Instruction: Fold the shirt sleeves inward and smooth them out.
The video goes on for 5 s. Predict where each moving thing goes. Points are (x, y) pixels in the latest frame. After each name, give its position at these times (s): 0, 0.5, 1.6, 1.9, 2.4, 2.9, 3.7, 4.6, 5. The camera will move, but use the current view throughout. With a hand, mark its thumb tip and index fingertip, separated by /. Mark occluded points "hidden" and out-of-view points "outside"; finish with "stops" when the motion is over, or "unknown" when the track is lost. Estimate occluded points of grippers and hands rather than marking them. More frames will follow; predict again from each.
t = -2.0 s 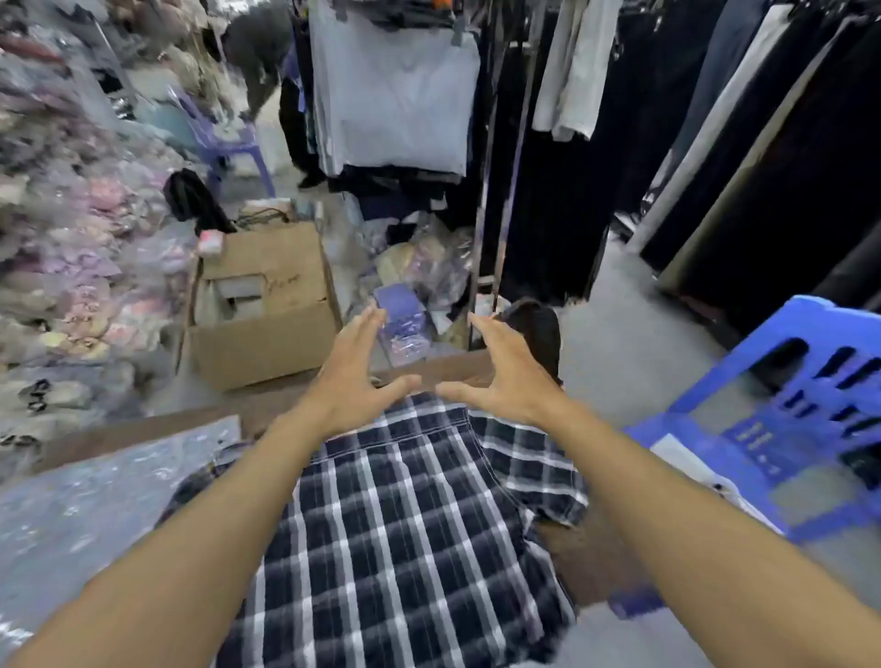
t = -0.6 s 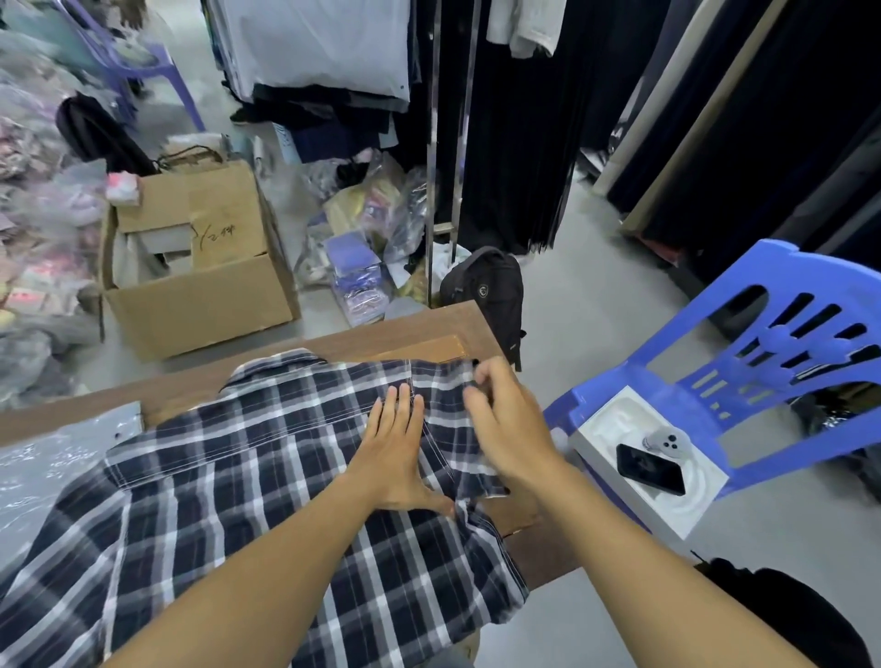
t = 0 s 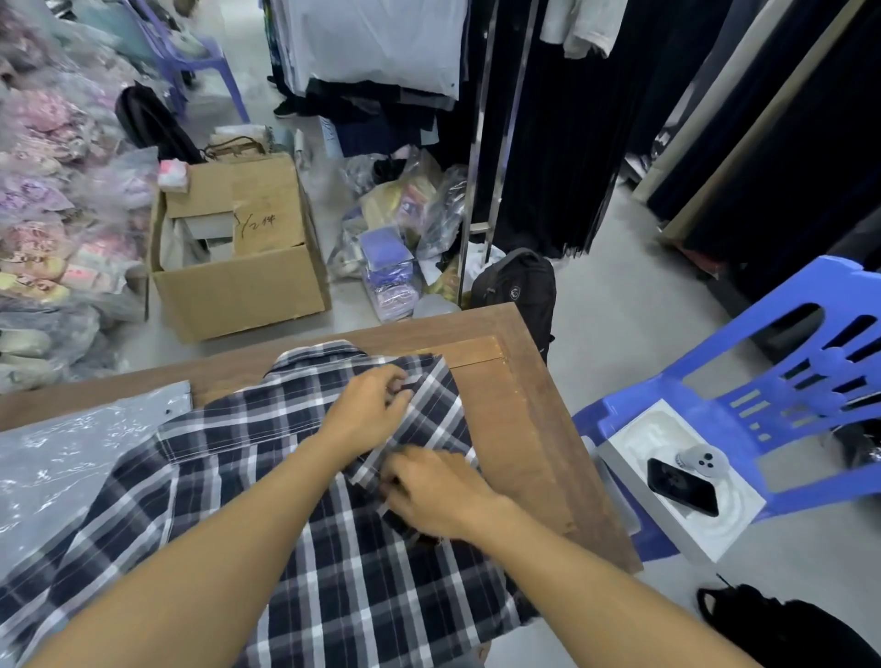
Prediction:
black and white plaid shirt: (317, 530) (321, 522) (341, 536) (341, 536) (312, 527) (301, 521) (361, 526) (366, 519) (365, 518)
left hand: (407, 390)/(405, 374) (413, 400)/(405, 387) (390, 419)/(395, 381) (184, 484)/(158, 456) outside/(7, 624) outside (211, 601)/(270, 519) (117, 660)/(133, 641) (242, 589)/(222, 529)
right hand: (383, 485)/(389, 477) (484, 515)/(466, 485) (403, 479)/(416, 431) (258, 462)/(250, 414) (131, 473)/(108, 452) (153, 449)/(132, 441) (195, 432)/(209, 437) (228, 433)/(218, 426) (198, 423)/(192, 420)

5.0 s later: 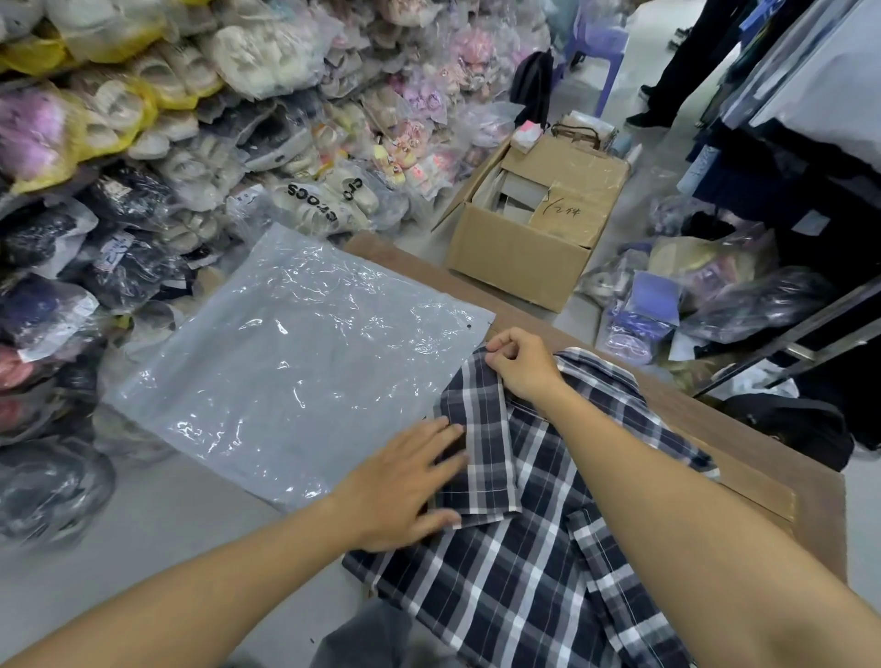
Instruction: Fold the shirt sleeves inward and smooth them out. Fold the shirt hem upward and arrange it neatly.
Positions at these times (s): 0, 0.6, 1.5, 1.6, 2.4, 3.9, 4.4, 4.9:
black and white plaid shirt: (537, 530) (542, 534) (514, 529) (517, 528) (644, 406) (545, 540) (601, 463) (599, 459)
left hand: (461, 510)/(464, 449) (464, 544)/(476, 464) (477, 363)/(472, 359) (479, 365)/(480, 366) (624, 177)/(616, 162) (523, 376)/(484, 372) (569, 299)/(565, 314) (534, 361)/(524, 364)
right hand: (491, 354)/(489, 349) (489, 460)/(513, 424) (702, 494)/(719, 490) (703, 492)/(705, 491) outside (740, 525)/(717, 534) (788, 446)/(807, 443) (742, 495)/(740, 486)

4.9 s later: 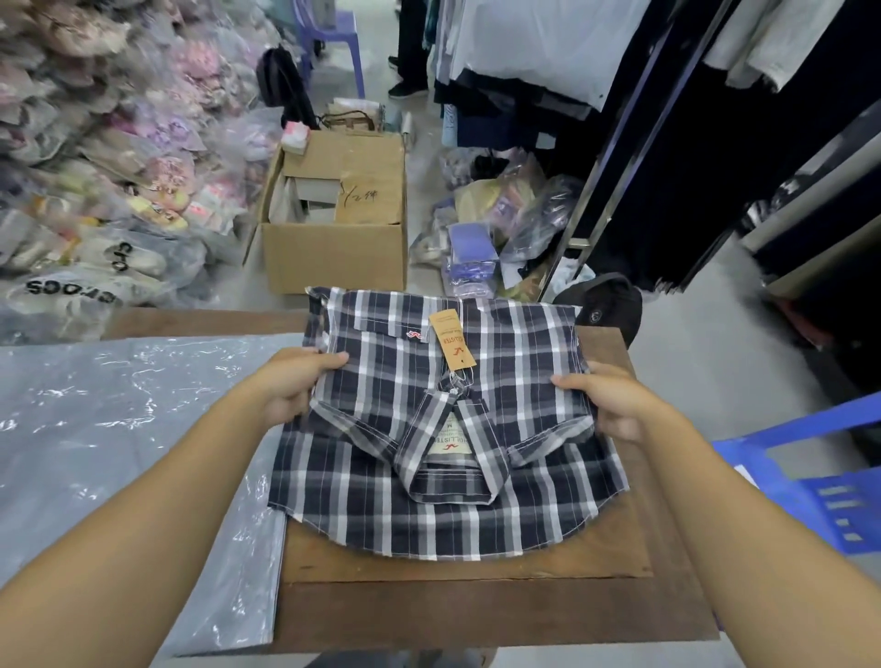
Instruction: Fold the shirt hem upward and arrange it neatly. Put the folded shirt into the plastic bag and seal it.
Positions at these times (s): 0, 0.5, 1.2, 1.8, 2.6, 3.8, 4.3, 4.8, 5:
black and white plaid shirt: (447, 413) (446, 429) (447, 420) (457, 426) (412, 435) (407, 441) (418, 443) (480, 455) (466, 470)
translucent grey plastic zip bag: (110, 455) (110, 455) (110, 455) (110, 455) (110, 455) (110, 455) (110, 455) (110, 455) (85, 493)
left hand: (349, 361)/(347, 366) (330, 384)/(313, 407) (319, 310)/(290, 313) (469, 457)/(476, 350) (324, 386)/(336, 371) (467, 497)/(468, 447) (411, 509)/(421, 429) (453, 484)/(457, 470) (300, 427)/(285, 420)
right hand: (550, 385)/(550, 376) (563, 404)/(564, 408) (568, 329)/(584, 338) (577, 414)/(581, 403) (336, 396)/(373, 338) (392, 342)/(396, 304) (428, 332)/(463, 313) (455, 380)/(459, 331) (400, 374)/(360, 342)

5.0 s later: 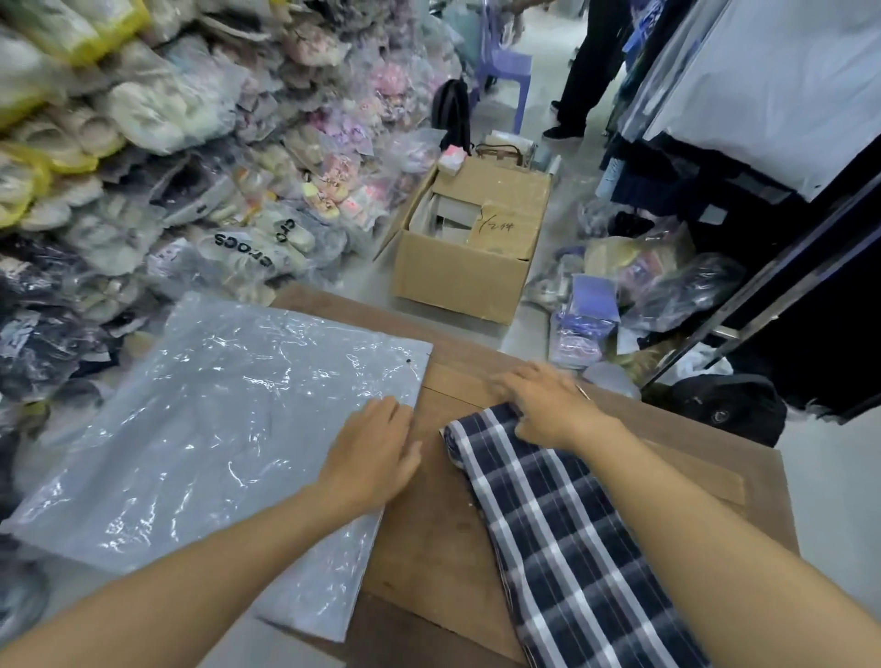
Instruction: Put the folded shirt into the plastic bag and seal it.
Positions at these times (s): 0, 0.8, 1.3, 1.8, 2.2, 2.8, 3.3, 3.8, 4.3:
black and white plaid shirt: (571, 551) (572, 525) (521, 538) (517, 541) (524, 532) (531, 537) (523, 527) (444, 496) (433, 493)
translucent grey plastic zip bag: (241, 441) (286, 413) (303, 386) (303, 388) (305, 388) (296, 396) (293, 393) (300, 386) (292, 386)
left hand: (420, 443)/(406, 431) (413, 449)/(410, 453) (414, 424)/(427, 423) (405, 401)/(415, 399) (415, 404)/(423, 397) (421, 447)/(431, 416) (432, 455)/(438, 433) (445, 459)/(456, 419) (410, 473)/(419, 432)
right hand: (524, 422)/(491, 377) (531, 395)/(508, 391) (442, 465)/(422, 460) (422, 472)/(407, 465) (435, 438)/(438, 431) (442, 447)/(434, 432) (576, 516)/(599, 487) (504, 463)/(507, 441) (555, 489)/(579, 501)

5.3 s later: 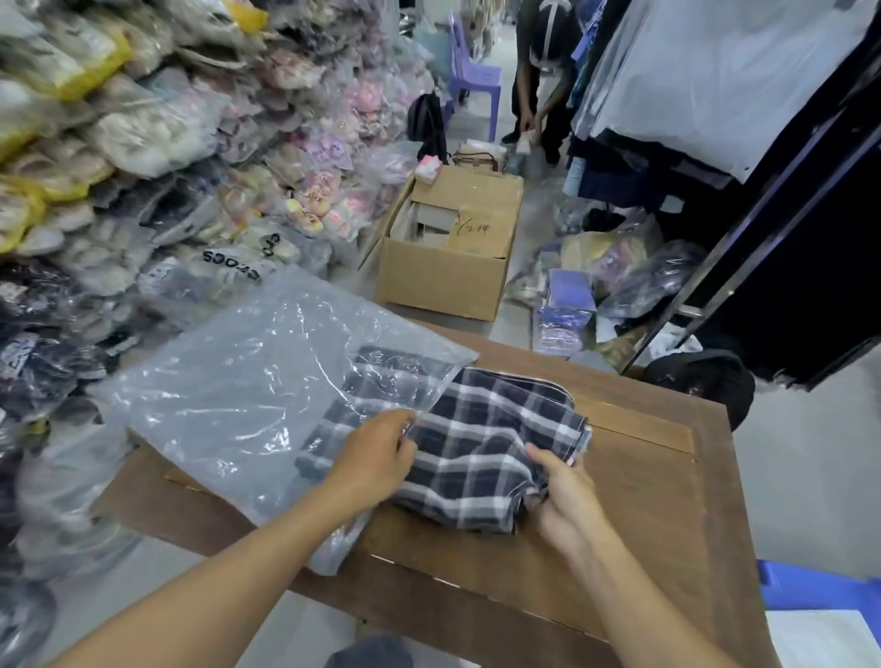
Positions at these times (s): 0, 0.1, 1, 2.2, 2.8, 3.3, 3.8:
black and white plaid shirt: (440, 438) (429, 437) (360, 393) (441, 394) stops
translucent grey plastic zip bag: (289, 399) (286, 405) (360, 426) (396, 441) (400, 439) (429, 431) (424, 442)
left hand: (407, 434)/(417, 408) (416, 427)/(422, 398) (489, 434)/(502, 407) (564, 351)/(558, 364) (564, 330)/(552, 345) (576, 323)/(578, 338) (528, 361)/(525, 348)
right hand: (514, 455)/(532, 430) (499, 455)/(512, 432) (494, 414)/(499, 428) (560, 358)/(563, 372) (550, 416)/(558, 427) (560, 598)/(567, 596) (568, 449)/(573, 458)

